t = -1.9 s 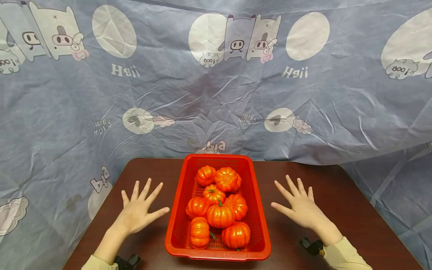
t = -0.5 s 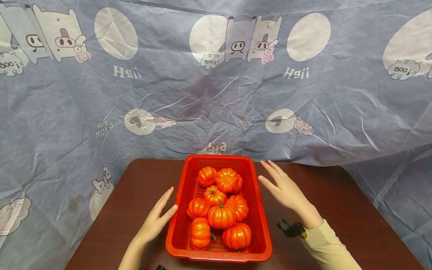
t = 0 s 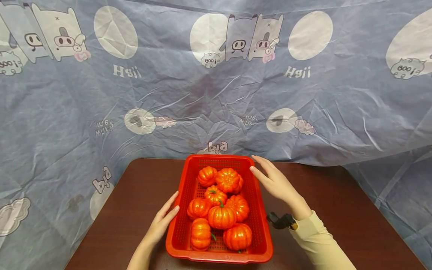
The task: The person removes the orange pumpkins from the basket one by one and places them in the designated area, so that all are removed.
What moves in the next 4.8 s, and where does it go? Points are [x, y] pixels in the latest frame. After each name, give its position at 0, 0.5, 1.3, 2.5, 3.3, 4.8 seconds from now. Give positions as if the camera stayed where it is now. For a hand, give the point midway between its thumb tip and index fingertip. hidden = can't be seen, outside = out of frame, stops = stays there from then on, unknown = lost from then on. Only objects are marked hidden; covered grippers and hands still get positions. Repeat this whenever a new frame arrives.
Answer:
orange pumpkin: [227, 179] [227, 179] [227, 179] [227, 180] [231, 169] [259, 162]
right hand: [256, 163] [245, 156] [238, 164] [236, 172] [240, 168] [268, 165]

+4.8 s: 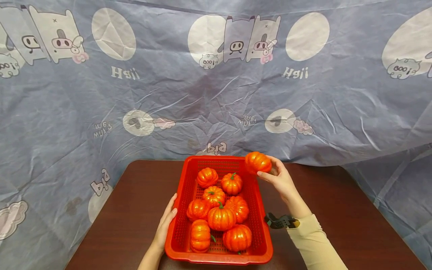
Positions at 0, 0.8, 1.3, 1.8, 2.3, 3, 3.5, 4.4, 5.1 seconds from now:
orange pumpkin: [258, 163] [274, 169] [277, 176] [277, 182] [276, 185] stops
right hand: [267, 165] [282, 172] [283, 178] [283, 184] [281, 187] [283, 185] [282, 184] [283, 166] [264, 150]

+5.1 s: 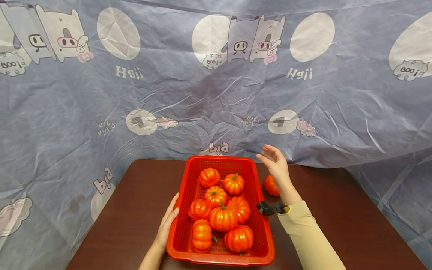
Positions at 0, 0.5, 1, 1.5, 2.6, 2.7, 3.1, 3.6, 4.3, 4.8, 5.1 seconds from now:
orange pumpkin: [234, 184] [234, 184] [234, 184] [234, 184] [231, 185] [231, 185] [230, 181] [235, 173] [251, 164] [269, 166] [281, 167]
right hand: [267, 151] [249, 155] [241, 162] [239, 172] [235, 179] [235, 179] [237, 173] [244, 165] [263, 157] [281, 158] [294, 160]

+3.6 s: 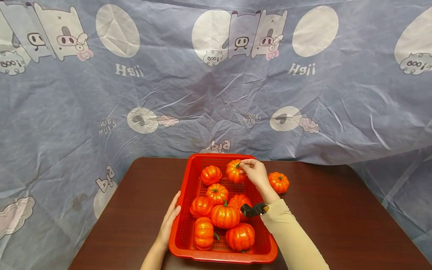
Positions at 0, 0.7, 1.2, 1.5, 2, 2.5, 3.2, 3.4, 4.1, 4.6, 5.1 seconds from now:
orange pumpkin: [236, 171] [253, 162] [271, 164] [283, 165] [297, 170] [299, 176] [298, 183] stops
right hand: [245, 163] [265, 155] [283, 155] [296, 157] [312, 162] [314, 169] [312, 176] [312, 176] [313, 169] [302, 158] [282, 152]

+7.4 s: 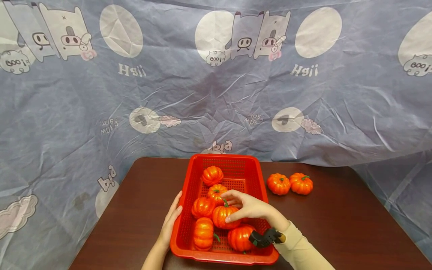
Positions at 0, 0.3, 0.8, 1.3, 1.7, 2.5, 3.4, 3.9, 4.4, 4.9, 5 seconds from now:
orange pumpkin: [226, 217] [226, 217] [226, 217] [226, 212] [227, 206] [243, 181] [278, 169] [299, 170] [317, 173] [329, 176] [329, 177]
right hand: [229, 207] [230, 210] [231, 214] [231, 210] [230, 203] [248, 180] [283, 167] [305, 168] [322, 170] [334, 173] [335, 174]

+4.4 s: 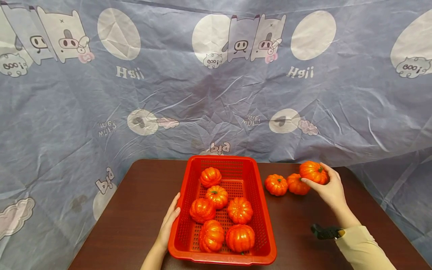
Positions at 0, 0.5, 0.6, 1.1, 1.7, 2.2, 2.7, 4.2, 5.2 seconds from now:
orange pumpkin: [314, 173] [325, 176] [326, 177] [325, 180] [321, 188] stops
right hand: [319, 171] [330, 173] [331, 174] [331, 179] [328, 186] [325, 186] [327, 186] [321, 160] [271, 147]

